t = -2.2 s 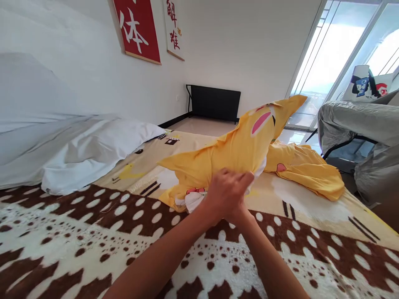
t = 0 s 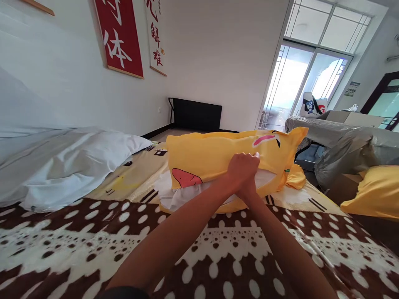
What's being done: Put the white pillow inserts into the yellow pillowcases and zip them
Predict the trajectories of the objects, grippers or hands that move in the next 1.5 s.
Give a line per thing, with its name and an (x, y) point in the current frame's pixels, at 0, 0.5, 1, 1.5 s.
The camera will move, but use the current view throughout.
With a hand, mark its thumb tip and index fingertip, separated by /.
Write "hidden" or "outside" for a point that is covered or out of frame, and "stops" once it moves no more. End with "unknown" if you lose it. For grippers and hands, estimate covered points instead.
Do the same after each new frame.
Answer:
white pillow insert: (215, 189) (219, 192) (223, 195) (228, 199)
left hand: (251, 162)/(252, 161) (239, 168)/(241, 167) (237, 181)/(239, 179) (213, 181)/(219, 177)

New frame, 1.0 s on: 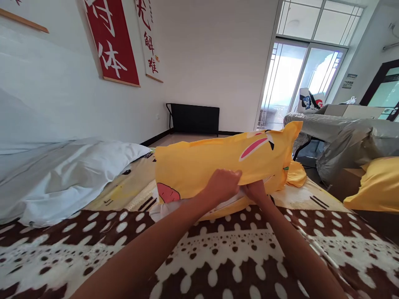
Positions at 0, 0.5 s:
left hand: (233, 184)/(235, 182) (207, 187)/(213, 182)

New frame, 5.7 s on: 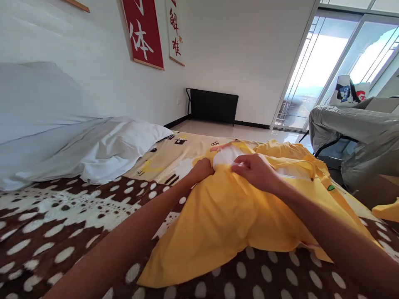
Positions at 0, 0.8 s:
yellow rabbit-print pillowcase: (243, 208) (241, 199)
left hand: (212, 174)/(211, 172) (218, 178)/(217, 166)
right hand: (235, 165)/(240, 172) (287, 169)/(294, 173)

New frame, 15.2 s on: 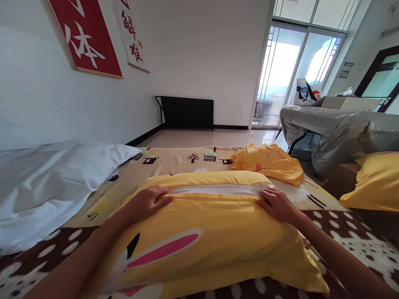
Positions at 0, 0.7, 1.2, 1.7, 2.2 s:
white pillow insert: (212, 190) (208, 185) (206, 189) (203, 183) (205, 187)
yellow rabbit-print pillowcase: (206, 233) (197, 223) (195, 230) (195, 222) (186, 244)
right hand: (255, 202)/(262, 207) (245, 185)/(252, 194) (243, 192)/(247, 199) (249, 177)/(246, 175) (264, 165)/(260, 168)

